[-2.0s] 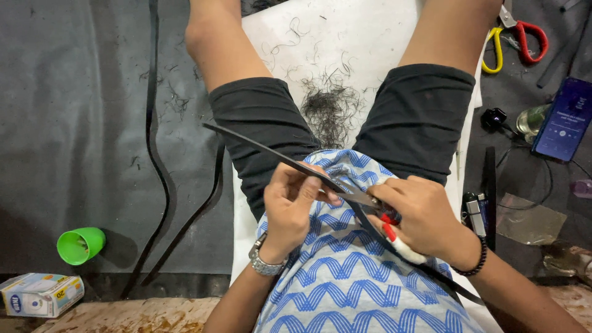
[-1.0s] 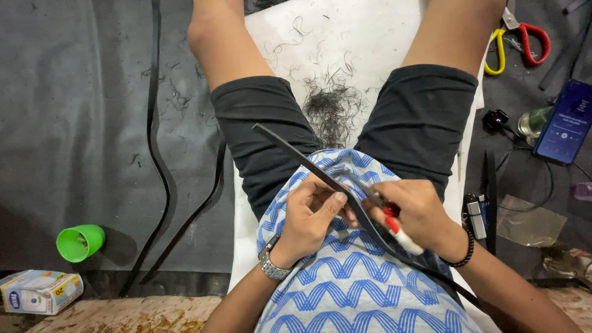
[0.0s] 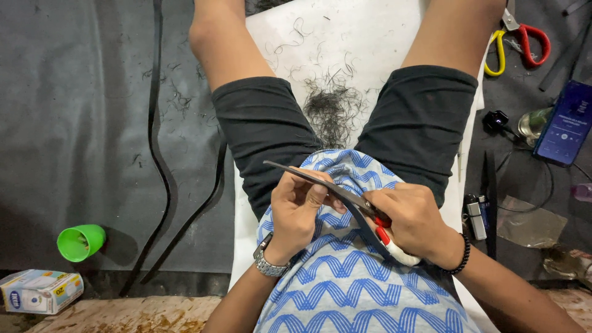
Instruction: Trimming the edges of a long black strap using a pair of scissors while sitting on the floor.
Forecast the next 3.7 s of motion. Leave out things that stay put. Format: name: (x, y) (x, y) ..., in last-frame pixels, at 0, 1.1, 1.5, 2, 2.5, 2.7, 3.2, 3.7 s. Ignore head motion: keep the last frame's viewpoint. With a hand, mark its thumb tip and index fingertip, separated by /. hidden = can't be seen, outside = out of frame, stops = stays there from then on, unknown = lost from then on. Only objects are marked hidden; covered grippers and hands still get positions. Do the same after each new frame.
red scissors with white-wrapped handles: (377, 219) (387, 211) (382, 220) (378, 215) (381, 214) (383, 214) (405, 159) (425, 161)
long black strap: (356, 213) (371, 237) (356, 211) (378, 249) (387, 262) (389, 270) (398, 268) (353, 185)
left hand: (323, 180)/(325, 183) (342, 198)/(344, 198) (306, 172)/(311, 171) (324, 181)/(331, 181) (334, 187)/(342, 186) (336, 190)/(343, 190) (322, 187)/(326, 183) (316, 166)/(315, 155)
right hand: (366, 215)/(368, 205) (367, 205)/(366, 198) (357, 214)/(361, 208) (368, 210)/(368, 200) (368, 209)/(369, 197) (369, 209)/(368, 195) (396, 167)/(412, 146) (362, 189)/(349, 177)

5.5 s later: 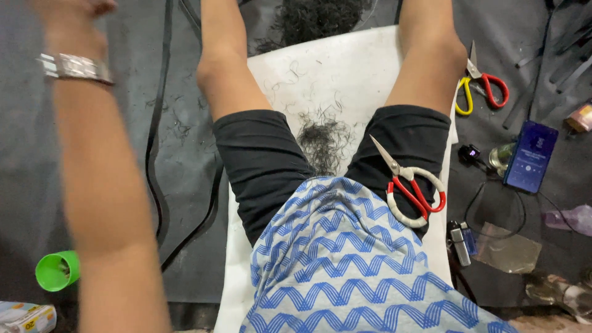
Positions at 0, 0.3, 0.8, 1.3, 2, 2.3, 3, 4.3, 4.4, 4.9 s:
red scissors with white-wrapped handles: (407, 183) (407, 183) (389, 176) (392, 171) (403, 178) stops
long black strap: (216, 190) (216, 190) (208, 191) (151, 174) (158, 161) (175, 156) (191, 143) (255, 102) (261, 101) (288, 114)
left hand: (72, 4)/outside (224, 116)/(222, 103) (213, 199)/(203, 193) (164, 191)/(171, 189) (203, 158)/(211, 141) (216, 147)/(220, 133) (227, 131)/(225, 143) (187, 27)/(192, 27) (193, 30)/(196, 30) (226, 41)/(223, 40)

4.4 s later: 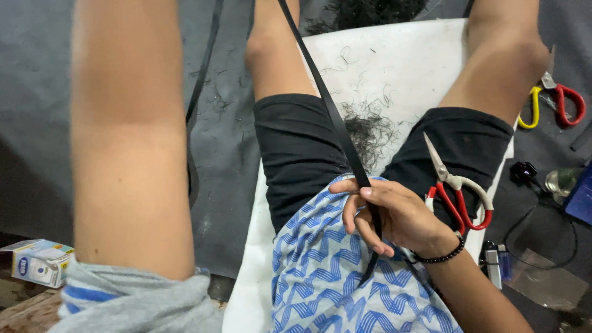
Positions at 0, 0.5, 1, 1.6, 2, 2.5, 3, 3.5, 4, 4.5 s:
red scissors with white-wrapped handles: (453, 188) (453, 188) (453, 188) (453, 188) (453, 188) (442, 189) (404, 244) stops
long black strap: (322, 91) (343, 108) (408, 83) (349, 72) (321, 83) (324, 89) (332, 107) (335, 113) (335, 112) (339, 109)
left hand: outside (284, 13)/(280, 11) (374, 199)/(378, 193) (350, 174)/(348, 172) (354, 181)/(353, 171) (357, 189)/(353, 162) (367, 206)/(363, 175) (373, 216)/(366, 184) (371, 215)/(358, 175) (377, 223)/(363, 178)
right hand: (366, 188)/(333, 188) (378, 196)/(349, 199) (381, 176)/(360, 158) (361, 185)/(351, 176) (365, 188)/(364, 188) (443, 208)/(465, 173) (386, 257)/(400, 218) (382, 258)/(395, 224) (388, 249)/(398, 227) (388, 244)/(398, 228)

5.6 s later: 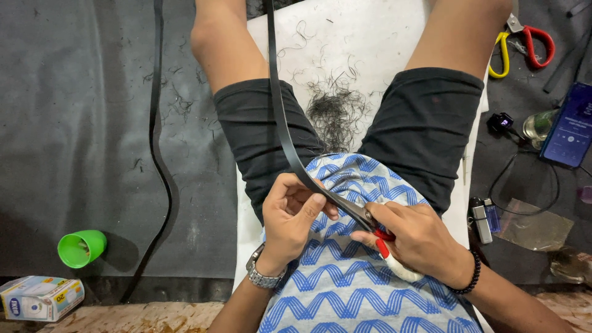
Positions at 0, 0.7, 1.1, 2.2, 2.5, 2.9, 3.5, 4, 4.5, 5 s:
red scissors with white-wrapped handles: (376, 229) (378, 230) (386, 225) (378, 227) (377, 227) (379, 226) (390, 224) (386, 224) (384, 226) (381, 222)
long black strap: (277, 97) (281, 97) (284, 96) (272, 102) (275, 103) (282, 103) (287, 103) (273, 116) (278, 120) (282, 122)
left hand: (322, 200)/(316, 186) (329, 203)/(323, 190) (331, 196)/(327, 187) (316, 189)/(315, 188) (322, 192)/(322, 191) (332, 196)/(330, 194) (325, 188)/(325, 183) (314, 184)/(314, 181) (318, 189)/(318, 188) (323, 191)/(323, 189)
right hand: (356, 237)/(369, 212) (358, 246)/(364, 216) (361, 221)/(358, 212) (364, 228)/(362, 211) (374, 228)/(364, 208) (374, 227)/(366, 208) (364, 219)/(363, 214) (364, 227)/(367, 202) (379, 226)/(375, 214) (375, 216)/(370, 206)

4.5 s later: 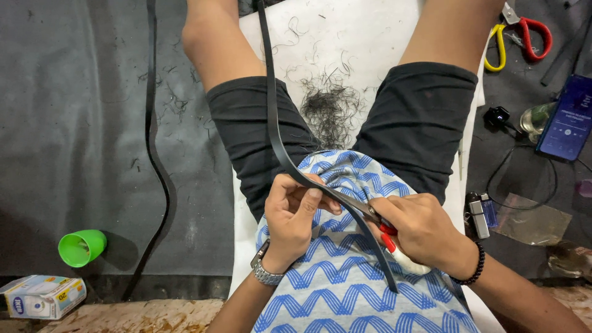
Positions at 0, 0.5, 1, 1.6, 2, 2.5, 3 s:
red scissors with white-wrapped handles: (381, 223) (378, 219) (382, 210) (378, 219) (377, 219) (373, 213) (391, 216)
long black strap: (273, 118) (277, 121) (281, 123) (281, 130) stops
left hand: (315, 187)/(315, 187) (320, 190)/(320, 187) (322, 185)/(322, 180) (319, 185)/(315, 187) (314, 185)/(316, 187) (312, 184)/(314, 185) (295, 168)/(299, 164)
right hand: (376, 223)/(373, 212) (372, 213)/(367, 204) (360, 206)/(359, 195) (366, 219)/(368, 206) (369, 215)/(367, 206) (363, 206)/(365, 198) (371, 209)/(365, 199)

